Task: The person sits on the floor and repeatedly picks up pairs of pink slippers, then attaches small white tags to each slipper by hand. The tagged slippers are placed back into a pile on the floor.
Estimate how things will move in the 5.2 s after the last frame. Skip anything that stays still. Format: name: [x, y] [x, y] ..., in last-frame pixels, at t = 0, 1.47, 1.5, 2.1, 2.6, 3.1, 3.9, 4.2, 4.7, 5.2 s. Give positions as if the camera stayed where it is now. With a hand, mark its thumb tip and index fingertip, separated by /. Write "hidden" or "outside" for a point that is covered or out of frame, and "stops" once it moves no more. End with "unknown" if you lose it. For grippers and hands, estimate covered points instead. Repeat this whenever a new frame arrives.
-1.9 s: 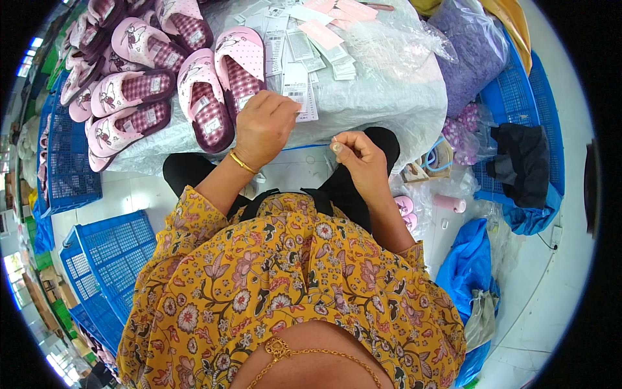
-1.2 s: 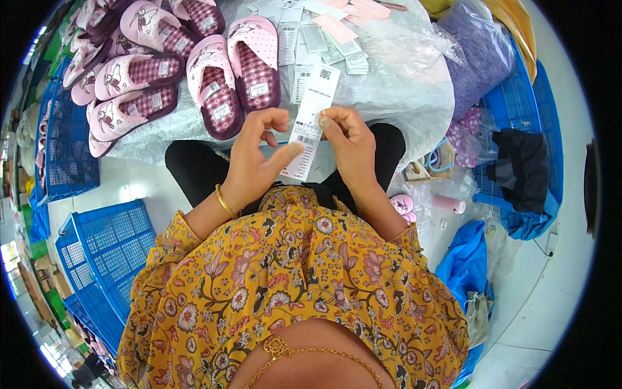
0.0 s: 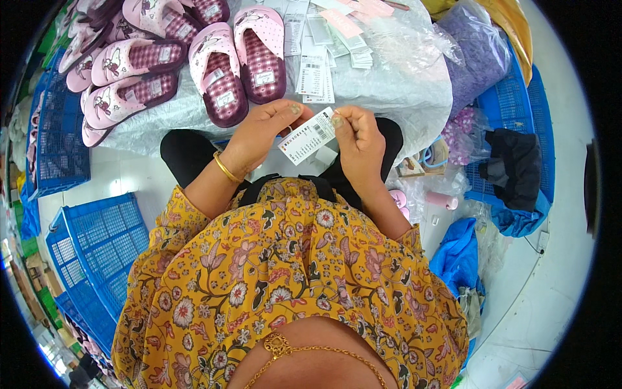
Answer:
white barcode tag: [309, 136] [309, 143] [309, 143] [317, 123] [324, 128] [324, 130] [319, 154] [325, 152] [340, 148] [342, 144]
pink paper tag: [326, 156] hidden hidden hidden [329, 155] hidden hidden [326, 128] hidden hidden
left hand: [299, 108]/[310, 116] [312, 125]/[313, 131] [313, 127]/[313, 132] [313, 122]/[308, 123] [311, 131]/[310, 126] [311, 140]/[313, 133] [319, 136]/[314, 133] [325, 84]/[324, 68] [304, 30]/[297, 20] [301, 13]/[295, 10]
right hand: [337, 119]/[338, 115] [331, 118]/[335, 114] [331, 118]/[335, 114] [330, 129]/[337, 116] [331, 132]/[332, 120] [330, 136]/[331, 122] [326, 146]/[327, 138] [340, 135]/[343, 131] [352, 135]/[354, 133] [357, 134]/[359, 131]

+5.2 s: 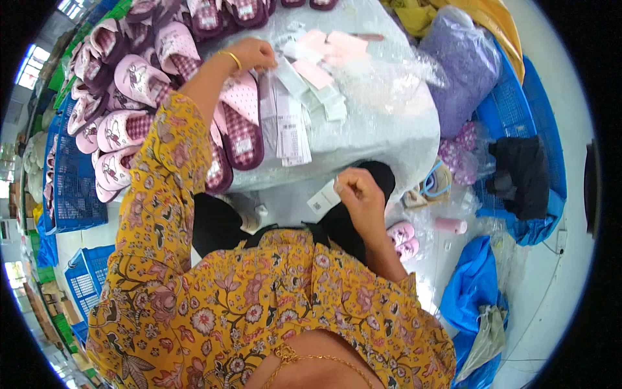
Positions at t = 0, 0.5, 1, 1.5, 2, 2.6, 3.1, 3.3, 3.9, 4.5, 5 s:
white barcode tag: [325, 198] [321, 195] [305, 180] [284, 152] [287, 158] [289, 167] [308, 175] [327, 172] [339, 165] [345, 138] [328, 141]
translucent label strip: [289, 76] [278, 72] [272, 84] [294, 116] [297, 122] [297, 146] [308, 170] [325, 169] [337, 162] hidden hidden
small white size label: [292, 26] [292, 26] [292, 26] [292, 26] [292, 26] [292, 26] [292, 26] [292, 26] [307, 48] [327, 81] [332, 105]
pink paper tag: hidden hidden hidden hidden hidden [311, 184] hidden hidden hidden [331, 160] [319, 172]
left hand: [275, 66]/[270, 64] [261, 59]/[258, 57] [252, 70]/[257, 64] [279, 108]/[287, 98] [284, 113]/[291, 104] [295, 136]/[293, 134] [299, 121]/[299, 115] [278, 54]/[279, 49] [291, 28]/[291, 22] [310, 80]/[318, 71] [315, 106]/[325, 96]
right hand: [338, 186]/[340, 183] [338, 181]/[339, 179] [319, 158]/[325, 146] [295, 124]/[305, 102] [297, 126]/[304, 105] [300, 146]/[307, 137] [317, 148]/[320, 142] [322, 151]/[323, 146] [347, 162]/[349, 159] [339, 109]/[353, 90] [325, 118]/[337, 100]

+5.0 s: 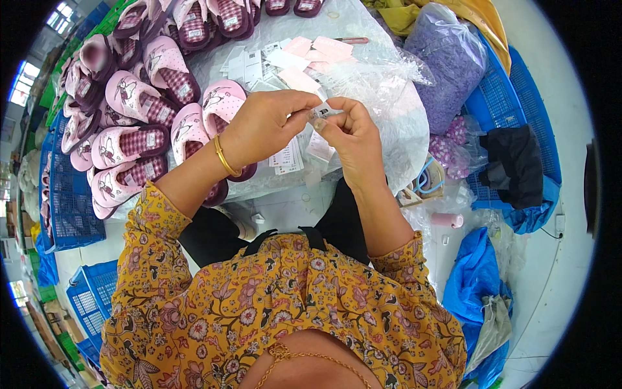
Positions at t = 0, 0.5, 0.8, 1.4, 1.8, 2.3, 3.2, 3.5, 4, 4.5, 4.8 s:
pair of pink slippers: [208, 131] [208, 131] [208, 131] [208, 131] [208, 131] [208, 131] [224, 146] [223, 146] [225, 146] [223, 145] [207, 152]
white barcode tag: [321, 147] [322, 159] [325, 172] [310, 191] [303, 201] [282, 208] [268, 190] [269, 190] [269, 190] [269, 188] [268, 183]
small white size label: [323, 112] [317, 125] [315, 145] hidden hidden hidden hidden hidden hidden hidden hidden
pink paper tag: [313, 177] [314, 187] [324, 189] [297, 208] [282, 218] [249, 227] [234, 201] stops
left hand: [306, 114]/[316, 103] [307, 127]/[313, 121] [306, 147]/[311, 143] [299, 165]/[301, 157] [282, 183]/[286, 172] [228, 150]/[231, 139] [220, 131]/[227, 127] [219, 132]/[227, 127] [223, 132]/[229, 127] [225, 128]/[232, 120] [209, 129]/[211, 122]
right hand: [317, 124]/[327, 107] [316, 131]/[322, 122] [314, 149]/[321, 142] [317, 169]/[324, 159] [302, 186]/[306, 181] [266, 204]/[265, 196] [235, 146]/[241, 130] [235, 146]/[242, 131] [230, 142]/[240, 129] [229, 137]/[239, 126] [221, 136]/[224, 130]

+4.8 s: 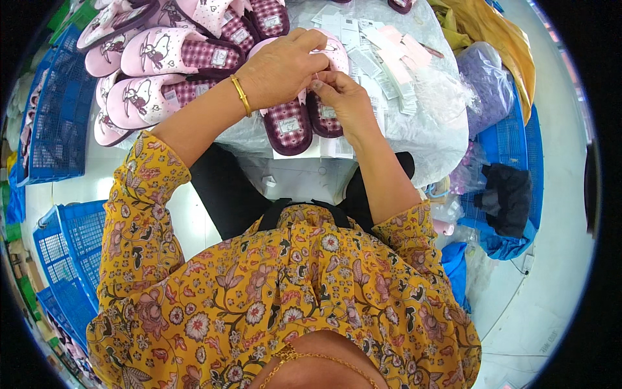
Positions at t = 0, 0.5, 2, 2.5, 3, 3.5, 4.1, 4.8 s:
white barcode tag: [336, 148] [331, 147] hidden [322, 155] stops
translucent label strip: hidden hidden hidden hidden [315, 157] [308, 144] hidden hidden
pink paper tag: [306, 153] [325, 172] [333, 176] [332, 170] [332, 170] [352, 148] [339, 146] [341, 140]
left hand: [310, 71]/[318, 65] [289, 92]/[296, 82] [293, 91]/[302, 83] [295, 83]/[299, 77] [287, 77]/[287, 74] [292, 78]/[288, 74] [301, 56]/[299, 50] [310, 66]/[312, 69]
right hand: [314, 84]/[313, 79] [314, 96]/[314, 94] [312, 98]/[315, 84] [329, 108]/[337, 94] [322, 164]/[347, 136] [359, 134]/[354, 114] [343, 134]/[348, 118] [332, 141]/[334, 135]

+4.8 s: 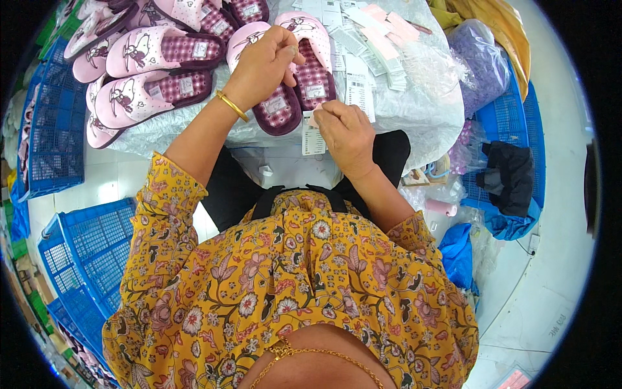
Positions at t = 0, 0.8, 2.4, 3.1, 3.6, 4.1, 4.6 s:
white barcode tag: [313, 134] [319, 121] [314, 123] [314, 129] [314, 124] [316, 116] [315, 117]
pink paper tag: [329, 120] [331, 113] [321, 104] hidden hidden [330, 101] hidden
left hand: [291, 49]/[294, 51] [298, 70]/[301, 69] [307, 92]/[310, 87] [311, 86]/[305, 82] [305, 90]/[306, 88] [263, 66]/[265, 59] [244, 65]/[243, 61]
right hand: [321, 122]/[321, 115] [327, 93]/[332, 85] [316, 94]/[319, 82] [321, 91]/[323, 85] [318, 92]/[321, 87] [335, 83]/[334, 73] [288, 68]/[296, 35]

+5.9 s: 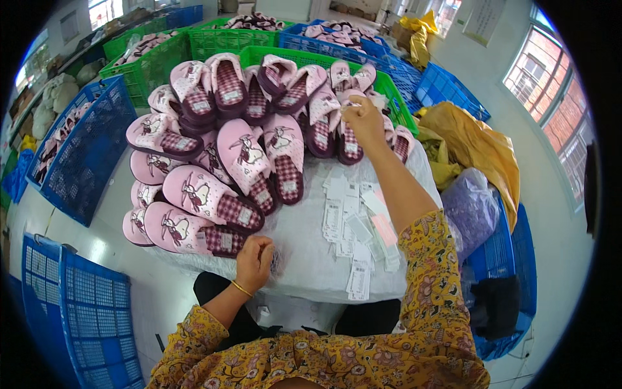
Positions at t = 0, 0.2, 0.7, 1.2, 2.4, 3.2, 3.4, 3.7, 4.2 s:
pair of pink slippers: [291, 83] [291, 83] [290, 79] [311, 215] [309, 242] stops
pink paper tag: [384, 230] [384, 230] [384, 230] [384, 230] [384, 230] [392, 223] [386, 241] [400, 241] [436, 243]
left hand: [271, 247]/[268, 244] [270, 248]/[267, 245] [275, 255]/[270, 249] [289, 251]/[264, 215] [279, 244]/[277, 223] [362, 235]/[362, 213] [374, 234]/[367, 223] [388, 225]/[381, 230] [427, 232]/[422, 235]
right hand: [340, 108]/[348, 98] [300, 88]/[311, 72] [296, 71]/[310, 65] [322, 212]/[335, 195] [374, 231]/[387, 214] [387, 216]/[390, 215] [385, 230]/[387, 229] [408, 268]/[413, 263] [399, 267]/[401, 263]

